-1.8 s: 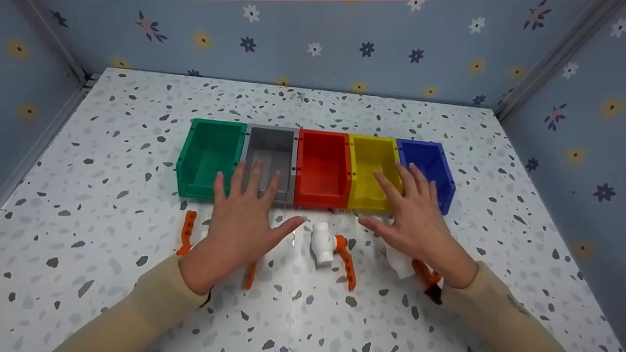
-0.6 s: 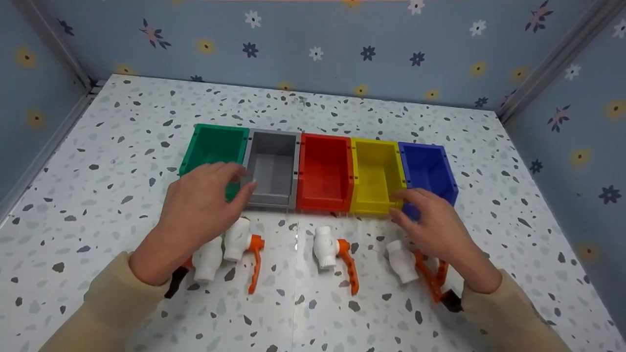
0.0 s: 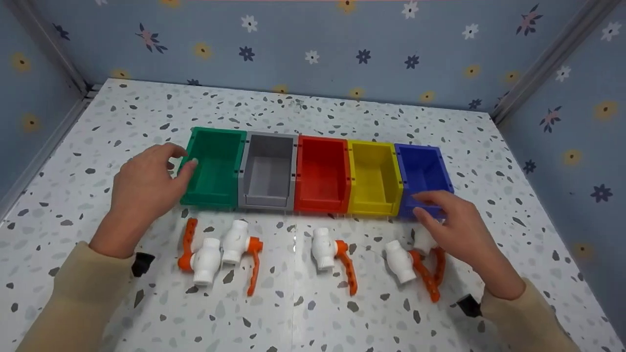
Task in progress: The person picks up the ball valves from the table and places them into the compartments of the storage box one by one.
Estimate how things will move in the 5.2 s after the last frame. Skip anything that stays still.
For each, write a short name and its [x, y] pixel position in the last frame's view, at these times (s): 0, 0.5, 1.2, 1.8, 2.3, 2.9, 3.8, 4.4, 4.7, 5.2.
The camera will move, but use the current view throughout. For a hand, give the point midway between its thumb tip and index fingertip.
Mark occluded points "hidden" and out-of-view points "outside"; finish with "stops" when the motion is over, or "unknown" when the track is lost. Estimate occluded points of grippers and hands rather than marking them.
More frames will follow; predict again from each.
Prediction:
white ball valve with orange handle: [428, 243] [428, 243] [428, 243] [428, 243] [428, 243] [426, 238] [426, 238] [427, 230] [424, 225] [425, 211]
right hand: [405, 200] [423, 202] [427, 214] [420, 223] [411, 232] [412, 233] [412, 231] [417, 224] [417, 217] [414, 203]

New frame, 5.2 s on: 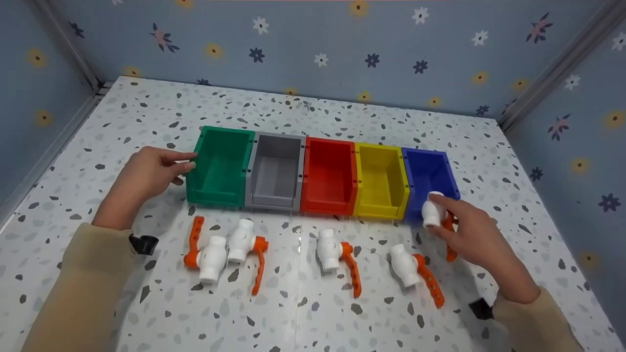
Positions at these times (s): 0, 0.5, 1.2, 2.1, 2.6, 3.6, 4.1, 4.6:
white ball valve with orange handle: [437, 213] [435, 199] [429, 177] [425, 176] stops
right hand: [421, 208] [417, 195] [412, 173] [407, 171] [405, 172] [408, 178] [407, 174] [410, 172]

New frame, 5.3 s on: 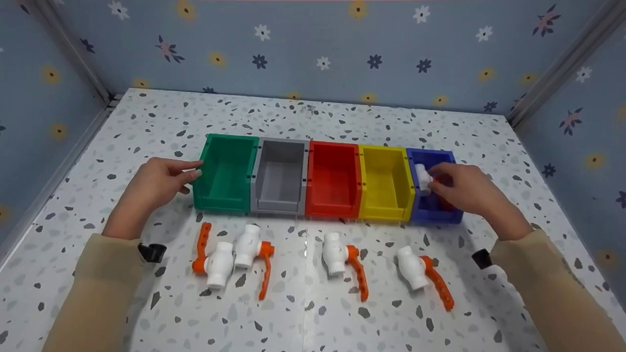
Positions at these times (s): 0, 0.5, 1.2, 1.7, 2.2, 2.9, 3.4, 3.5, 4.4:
right hand: [420, 176] [421, 181] [409, 199] [403, 217] [399, 238] [399, 259] [397, 265] stops

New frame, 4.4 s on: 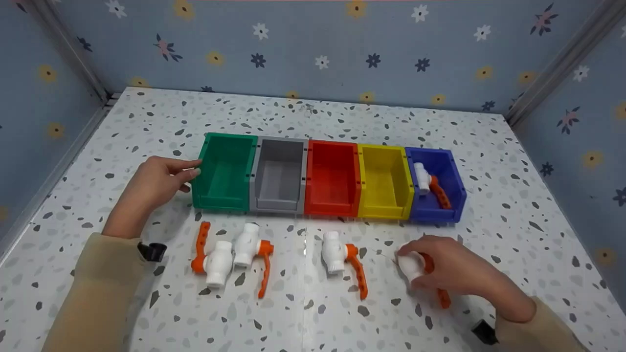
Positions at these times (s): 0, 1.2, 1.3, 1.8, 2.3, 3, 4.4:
white ball valve with orange handle: [416, 267] [400, 209] [398, 203] [393, 184] [387, 173] [382, 169] [379, 176]
right hand: [396, 267] [379, 207] [377, 202] [371, 182] [366, 170] [363, 166] [358, 173]

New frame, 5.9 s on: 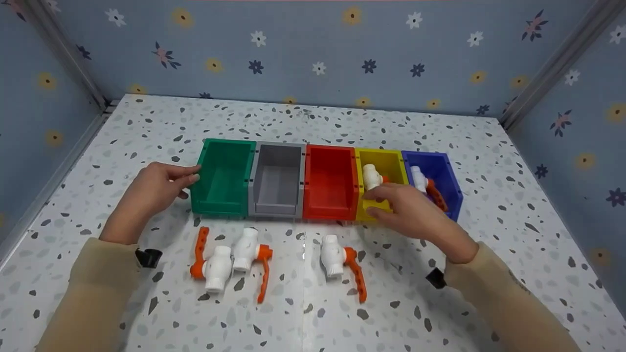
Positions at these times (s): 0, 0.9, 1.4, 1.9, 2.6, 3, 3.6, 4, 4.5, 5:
white ball valve with orange handle: [337, 257] [337, 257] [337, 257] [335, 260] [333, 238] [329, 226] [331, 199] [331, 180] [327, 168] [326, 171]
right hand: [357, 202] [329, 244] [317, 257] [317, 258] [315, 238] [312, 225] [311, 198] [313, 179] [312, 166] [311, 169]

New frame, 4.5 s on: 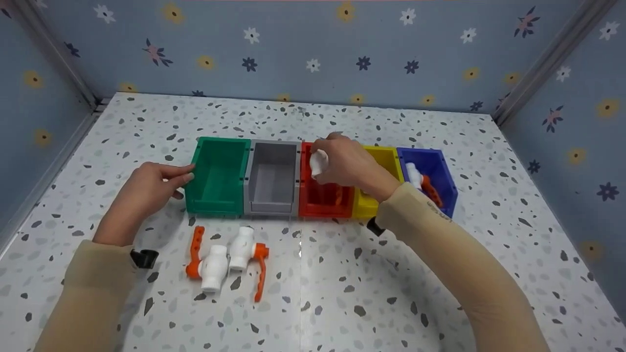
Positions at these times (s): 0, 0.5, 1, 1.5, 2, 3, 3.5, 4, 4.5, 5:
right hand: [307, 164] [307, 166] [308, 173] [306, 173] [307, 167] [384, 159] [431, 169] [442, 185] stops

